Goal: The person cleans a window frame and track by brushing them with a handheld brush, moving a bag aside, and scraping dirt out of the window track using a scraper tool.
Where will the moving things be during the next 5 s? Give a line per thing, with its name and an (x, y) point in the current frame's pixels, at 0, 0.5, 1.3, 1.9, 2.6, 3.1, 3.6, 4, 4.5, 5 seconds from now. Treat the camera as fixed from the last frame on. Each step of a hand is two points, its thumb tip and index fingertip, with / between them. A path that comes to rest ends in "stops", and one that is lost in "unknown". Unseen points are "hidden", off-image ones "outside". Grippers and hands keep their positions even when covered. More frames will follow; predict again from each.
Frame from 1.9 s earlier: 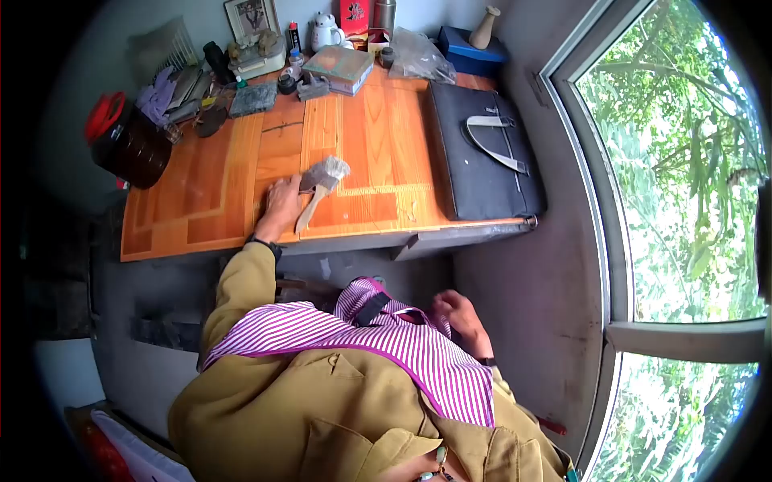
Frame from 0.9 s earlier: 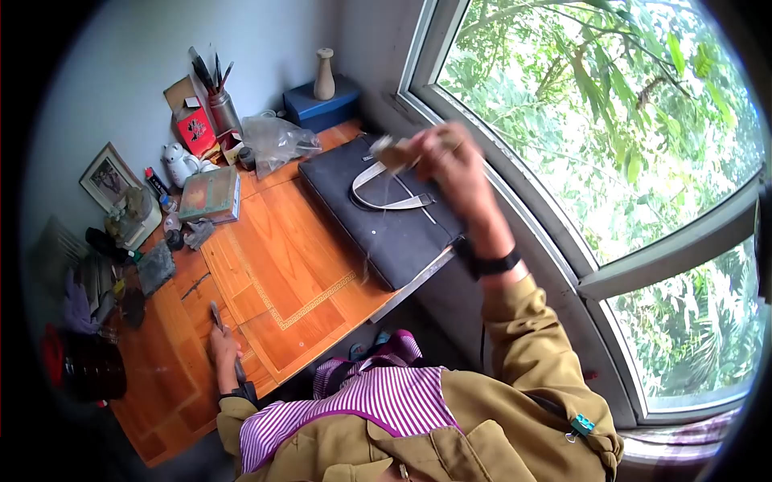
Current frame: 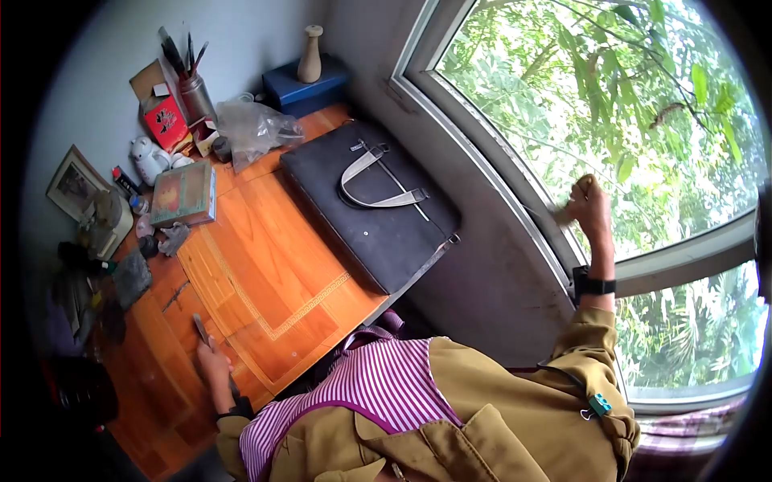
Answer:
wooden-handled paintbrush: (569, 210) (564, 199) (609, 256) (559, 200) (417, 66) (511, 119) (560, 201) (536, 144) (434, 70) (451, 61)
dark-handled metal scraper: (206, 341) (241, 283) stops
left hand: (210, 337)/(214, 339) (247, 281)/(250, 291) (247, 282)/(248, 290) (247, 282)/(249, 289) (247, 281)/(249, 290) (248, 283)/(250, 290) (246, 282)/(247, 284) (248, 282)/(249, 284) (249, 281)/(249, 284) (248, 284)/(246, 274)
right hand: (574, 185)/(578, 188) (572, 196)/(572, 200) (619, 243)/(617, 252) (564, 178)/(566, 188) (428, 44)/(429, 48) (533, 114)/(528, 119) (577, 196)/(571, 204) (555, 143)/(549, 144) (444, 73)/(444, 70) (459, 55)/(462, 48)

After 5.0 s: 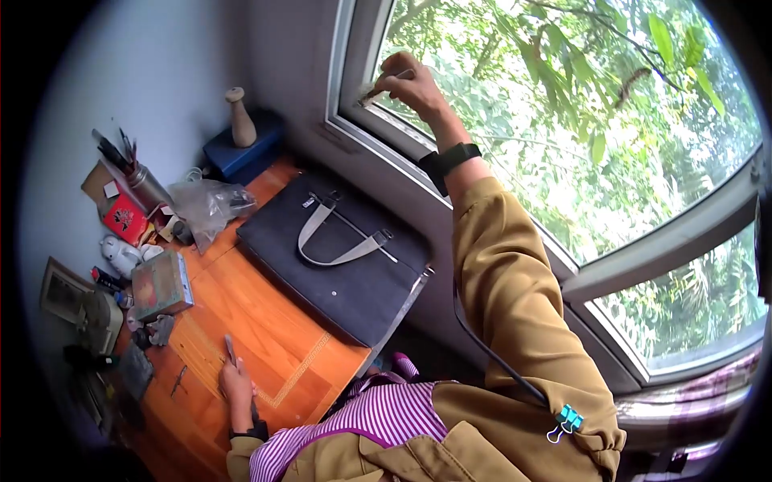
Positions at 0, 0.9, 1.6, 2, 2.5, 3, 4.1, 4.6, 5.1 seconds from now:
wooden-handled paintbrush: (379, 88) (574, 250) (581, 270) (573, 263) (430, 138) (381, 109) (586, 309) (619, 338) (636, 353)
dark-handled metal scraper: (233, 358) (233, 362) (231, 361) (231, 361) (233, 359) (232, 358) (295, 328) (413, 291) (451, 280)
left hand: (239, 360)/(234, 350) (236, 357)/(239, 362) (237, 356)/(241, 364) (235, 356)/(239, 364) (237, 359)/(240, 360) (237, 358)/(241, 362) (299, 312)/(303, 320) (422, 281)/(419, 292) (461, 273)/(457, 284)
right hand: (380, 83)/(384, 73) (584, 248)/(584, 246) (595, 251)/(594, 249) (579, 238)/(577, 238) (426, 110)/(423, 110) (388, 98)/(394, 100) (581, 303)/(583, 303) (640, 336)/(642, 333) (649, 347)/(651, 344)

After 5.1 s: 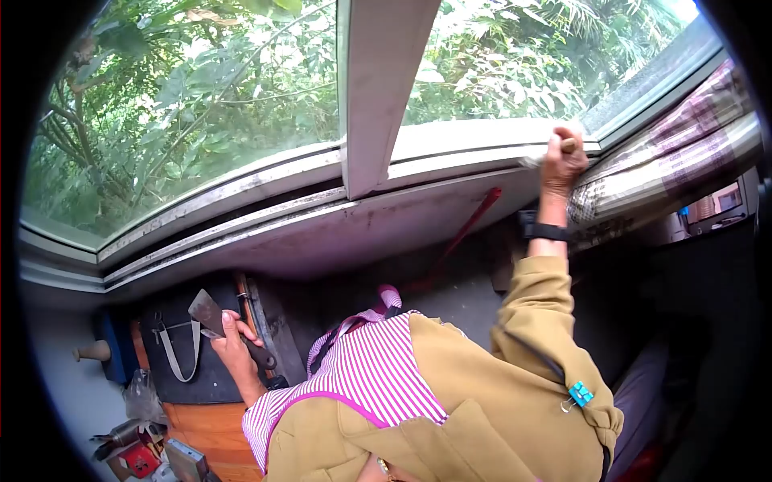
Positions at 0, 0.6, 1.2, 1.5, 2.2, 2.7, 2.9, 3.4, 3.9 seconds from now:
wooden-handled paintbrush: (543, 157) (520, 158) (608, 147) (558, 193) (404, 200) (409, 207) (405, 208) (409, 204) (431, 197)
dark-handled metal scraper: (224, 327) (252, 297) (271, 264) (216, 294) (82, 284) (77, 279) (86, 280) (222, 208) (296, 146)
sliding glass window sash: (199, 102) (199, 102) (199, 102) (199, 102) (167, 45) (172, 70) (175, 84) (164, 103) (176, 90)
left hand: (223, 313)/(236, 317) (258, 284)/(267, 291) (280, 255)/(287, 264) (216, 279)/(231, 284) (83, 272)/(76, 265) (81, 273)/(74, 263) (92, 270)/(90, 263) (246, 214)/(249, 202) (315, 159)/(317, 153)
right hand: (556, 135)/(556, 130) (542, 144)/(540, 145) (616, 141)/(616, 149) (575, 166)/(578, 182) (398, 166)/(405, 180) (398, 166)/(398, 159) (393, 166)/(392, 157) (409, 168)/(414, 181) (446, 148)/(447, 164)

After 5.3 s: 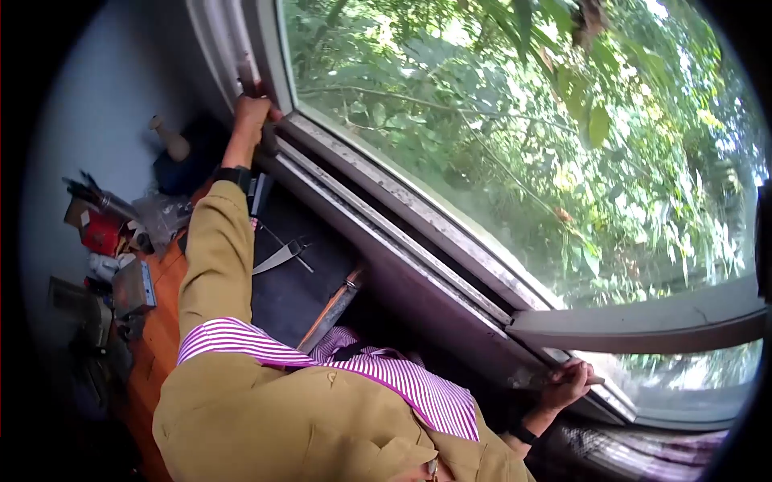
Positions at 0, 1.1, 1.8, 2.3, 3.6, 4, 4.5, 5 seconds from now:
wooden-handled paintbrush: (545, 380) (549, 387) (544, 386) (534, 394) (370, 209) (299, 151) (243, 105) (270, 115)
dark-handled metal scraper: (251, 87) (519, 283) (541, 304) (439, 308) (307, 306) (308, 304) stops
sliding glass window sash: (525, 127) (659, 353) (666, 362) (694, 378) stops
left hand: (269, 102)/(275, 100) (506, 305)/(544, 275) (532, 324)/(567, 309) (435, 333)/(469, 308) (318, 315)/(327, 307) stops
right hand: (586, 364)/(574, 371) (574, 371)/(565, 382) (578, 372)/(569, 382) (563, 382)/(550, 384) (364, 215)/(376, 219) (291, 155)/(304, 157) (238, 113)/(244, 107) (252, 86)/(261, 83)

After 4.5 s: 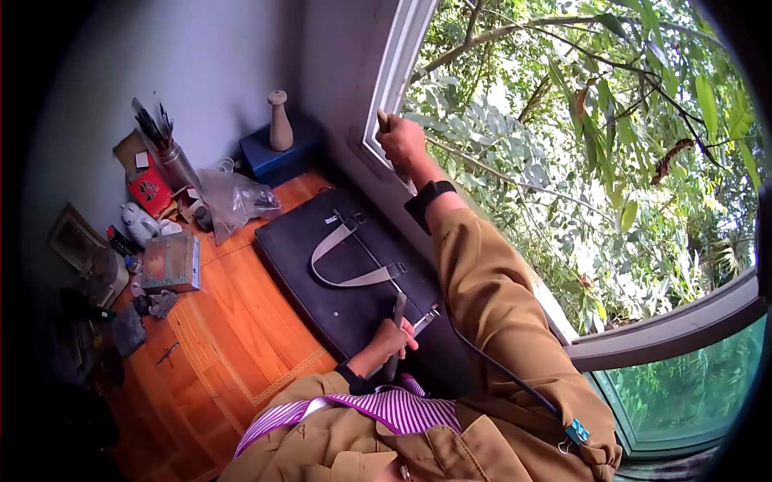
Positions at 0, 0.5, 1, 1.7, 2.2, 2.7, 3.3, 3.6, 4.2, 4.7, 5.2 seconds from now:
wooden-handled paintbrush: (386, 127) (429, 150) (576, 281) (559, 308) (561, 321) (469, 210) (563, 233) (560, 250) (507, 208) (539, 224) (479, 166)
right hand: (380, 132)/(385, 129) (423, 118)/(429, 119) (569, 241)/(573, 262) (556, 276)/(560, 297) (567, 284)/(572, 308) (480, 167)/(482, 194) (579, 187)/(572, 199) (580, 209)/(574, 225) (526, 193)/(522, 197) (537, 201)/(540, 202) (485, 145)/(483, 148)

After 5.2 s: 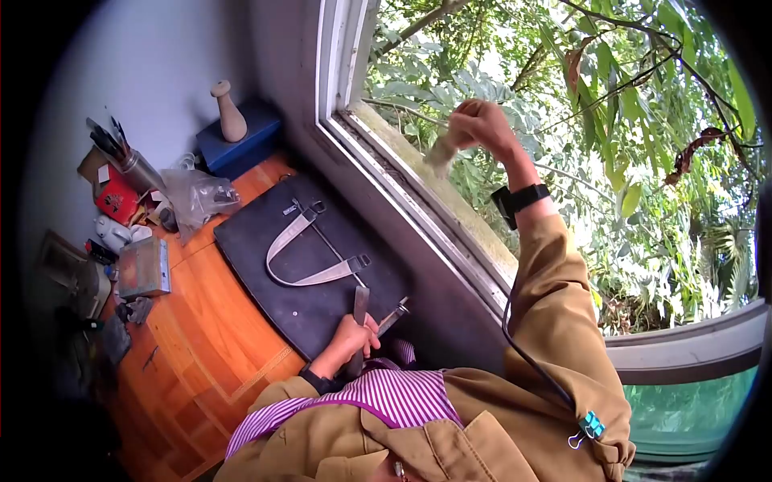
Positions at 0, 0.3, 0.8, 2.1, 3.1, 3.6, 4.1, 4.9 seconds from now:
wooden-handled paintbrush: (448, 143) (417, 113) (379, 106) (488, 156) (582, 289) (579, 307) (570, 309) (572, 334)
right hand: (454, 119)/(453, 122) (437, 86)/(434, 92) (397, 85)/(391, 92) (495, 158)/(490, 155) (590, 266)/(585, 266) (592, 283)/(587, 283) (577, 282)/(575, 289) (591, 300)/(584, 323)

